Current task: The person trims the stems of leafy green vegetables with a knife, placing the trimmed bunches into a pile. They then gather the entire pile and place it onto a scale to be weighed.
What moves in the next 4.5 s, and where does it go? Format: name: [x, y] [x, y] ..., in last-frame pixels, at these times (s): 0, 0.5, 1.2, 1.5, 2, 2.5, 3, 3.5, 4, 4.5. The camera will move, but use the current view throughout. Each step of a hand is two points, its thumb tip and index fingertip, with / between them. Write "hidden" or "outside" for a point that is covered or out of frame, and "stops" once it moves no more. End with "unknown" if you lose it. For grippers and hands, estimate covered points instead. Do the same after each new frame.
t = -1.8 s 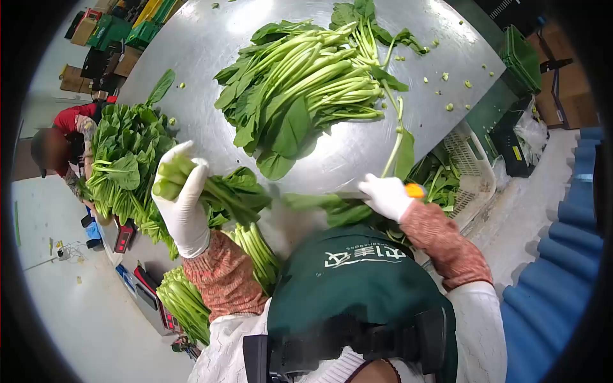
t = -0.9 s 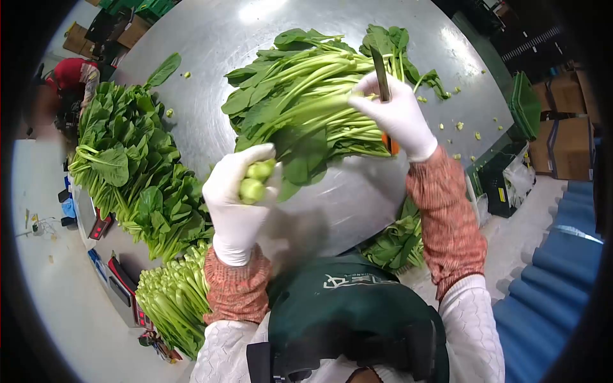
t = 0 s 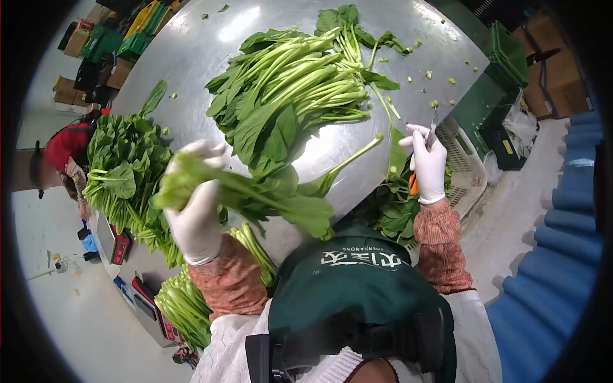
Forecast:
orange-handled knife: [425, 148] [332, 65] [388, 124] [371, 170] [427, 172] [401, 163] [430, 161] [413, 172] [372, 183] [407, 162]
bunch of leafy greens: [235, 191] [200, 155] [297, 163] [314, 177] [242, 199] [181, 195] [162, 324] [238, 262] [243, 258] hidden
left hand: [213, 182]/[198, 140] [225, 168]/[208, 147] [325, 164]/[314, 138] [341, 178]/[332, 150] [190, 167]/[186, 132] [209, 172]/[193, 149] [170, 299]/[155, 279] [237, 247]/[209, 243] [234, 234]/[200, 207] [337, 113]/[323, 78]
right hand: [414, 133]/[407, 129] [330, 72]/[329, 65] [352, 134]/[355, 125] [367, 170]/[362, 151] [415, 154]/[407, 148] [391, 148]/[385, 136] [420, 156]/[418, 146] [405, 171]/[404, 159] [365, 185]/[361, 176] [406, 166]/[406, 156]

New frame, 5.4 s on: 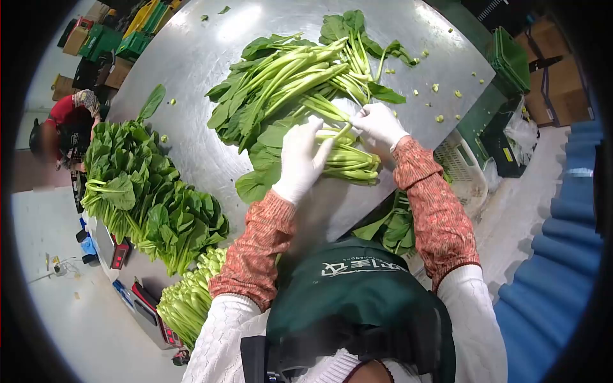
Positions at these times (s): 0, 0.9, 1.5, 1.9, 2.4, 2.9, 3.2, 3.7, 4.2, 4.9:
orange-handled knife: [360, 108] [452, 182] [373, 164] [396, 169] [436, 178] [373, 161] [400, 159] [397, 169] [450, 179] [426, 176]
bunch of leafy greens: hidden [377, 166] [283, 180] [332, 175] [350, 189] [263, 202] [246, 208] [317, 185] [368, 191] [381, 198]
left hand: [328, 142]/[321, 122] [387, 173]/[388, 154] [291, 167]/[291, 162] [356, 172]/[358, 147] [373, 198]/[370, 176] [198, 174]/[207, 154] [225, 181]/[226, 181] [350, 183]/[349, 162] [379, 205]/[374, 186] [401, 212]/[404, 172]
right hand: [351, 121]/[359, 126] [437, 169]/[428, 158] [373, 168]/[372, 149] [384, 166]/[383, 150] [425, 161]/[408, 155] [372, 170]/[376, 157] [376, 157]/[380, 145] [401, 180]/[397, 148] [423, 178]/[421, 164] [397, 194]/[400, 175]

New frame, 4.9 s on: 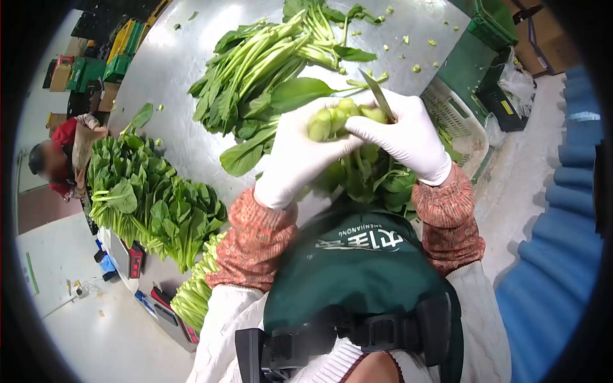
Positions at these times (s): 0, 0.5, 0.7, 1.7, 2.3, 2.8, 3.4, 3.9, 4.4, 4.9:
orange-handled knife: [382, 103] [366, 122] [363, 125] [378, 128] [366, 144] [358, 112] [382, 85] [383, 118] [362, 149] [381, 111]
bunch of leafy greens: [337, 134] [217, 174] [223, 179] [212, 174] [313, 159] [238, 159] [203, 179] [296, 178] [311, 183] [247, 167]
left hand: [361, 144]/[357, 104] [171, 174]/[168, 140] [195, 166]/[188, 141] [233, 161]/[225, 150] [334, 153]/[337, 133] [241, 154]/[229, 126] [220, 174]/[208, 150] [307, 188]/[311, 161] [318, 193]/[324, 170] [187, 163]/[194, 119]
right hand: [351, 126]/[355, 110] [414, 121]/[414, 98] [351, 123]/[364, 130] [365, 134]/[372, 142] [365, 140]/[360, 129] [352, 114]/[349, 103] [348, 86]/[348, 75] [337, 141]/[326, 121] [366, 146]/[345, 116] [369, 113]/[361, 108]

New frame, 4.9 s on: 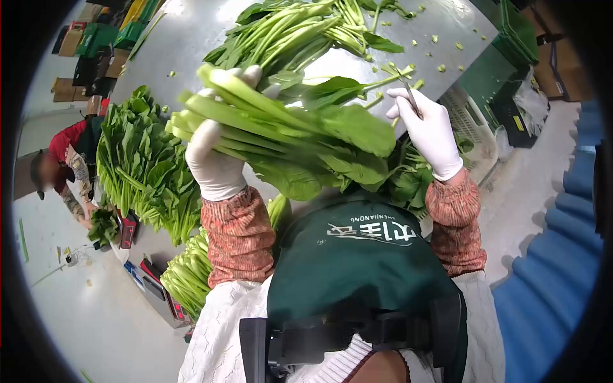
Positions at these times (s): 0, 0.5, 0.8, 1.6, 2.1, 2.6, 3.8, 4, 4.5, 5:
orange-handled knife: [413, 101] [396, 104] [405, 105] [267, 194] [233, 203] [364, 93] [385, 106] [376, 101] [343, 26] [338, 18]
bunch of leafy greens: [278, 134] [217, 145] [136, 209] [217, 259] [223, 255] [221, 237] hidden hidden hidden hidden
bunch of leafy greens: hidden hidden hidden hidden hidden hidden [324, 107] [311, 116] [285, 106] [252, 78]
left hand: [205, 123]/[220, 76] [143, 157]/[136, 133] [92, 211]/[88, 173] [220, 256]/[189, 239] [228, 251]/[189, 259] [206, 229]/[169, 217] [343, 110]/[333, 84] [364, 128]/[345, 79] [304, 95]/[300, 87] [283, 63]/[272, 38]
right hand: [401, 102]/[392, 95] [386, 107]/[377, 99] [388, 103]/[378, 99] [270, 203]/[274, 206] [228, 213]/[218, 205] [364, 96]/[359, 82] [378, 109]/[377, 110] [358, 104]/[353, 100] [337, 29]/[339, 19] [314, 39]/[314, 32]

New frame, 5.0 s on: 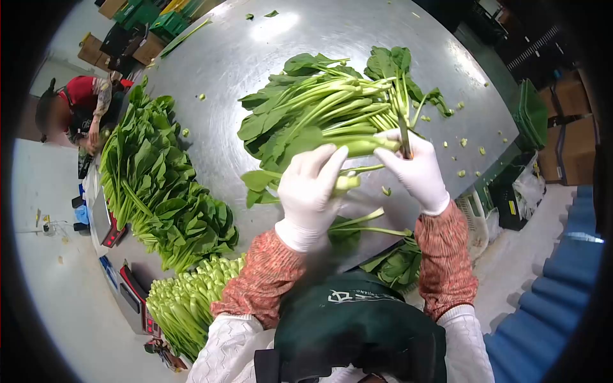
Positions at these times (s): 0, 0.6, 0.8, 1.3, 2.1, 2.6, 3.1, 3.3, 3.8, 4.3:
orange-handled knife: [405, 139] [417, 188] [409, 191] [385, 199] [353, 97] [393, 137] [418, 194] [426, 217] [391, 184] [390, 129]
bunch of leafy greens: [311, 182] [335, 217] [329, 216] [336, 221] [269, 184] [293, 173] [327, 218] [347, 233] [271, 218] [260, 203]
left hand: [343, 173]/[346, 150] [356, 217]/[354, 202] [347, 220]/[346, 207] [354, 221]/[357, 205] [284, 168]/[282, 165] [325, 172]/[327, 151] [348, 210]/[344, 194] [361, 233]/[363, 219] [287, 218]/[283, 203] [279, 193]/[272, 183]
right hand: [377, 153]/[377, 143] [410, 183]/[414, 179] [410, 201]/[412, 183] [363, 212]/[360, 200] [354, 106]/[356, 100] [361, 154]/[364, 147] [399, 185]/[395, 168] [396, 220]/[384, 191] [383, 191]/[385, 174] [372, 132]/[373, 134]

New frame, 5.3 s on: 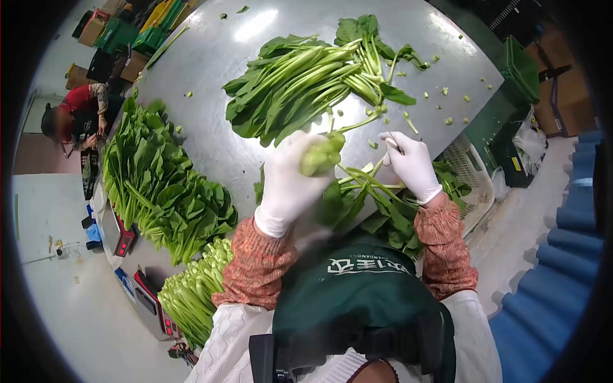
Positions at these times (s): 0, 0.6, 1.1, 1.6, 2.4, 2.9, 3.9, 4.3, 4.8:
orange-handled knife: [395, 146] [357, 145] [368, 145] [369, 149] [380, 119] [387, 95] [421, 160] [390, 158] [370, 171]
bunch of leafy greens: [321, 168] [320, 174] [326, 166] [299, 172] [229, 147] [307, 128] [164, 229] [202, 310] [218, 296]
left hand: [328, 168]/[324, 146] [337, 183]/[342, 162] [336, 166]/[329, 146] [314, 156]/[310, 139] [238, 144]/[231, 125] [313, 130]/[298, 106] [88, 216]/[82, 185] [198, 293]/[180, 274] [207, 280]/[173, 265]
right hand: [387, 145]/[382, 134] [332, 171]/[347, 151] [336, 161]/[338, 135] [353, 147]/[351, 146] [310, 55]/[313, 46] [340, 112]/[344, 93] [408, 147]/[400, 144] [373, 154]/[367, 151] [360, 174]/[351, 164]

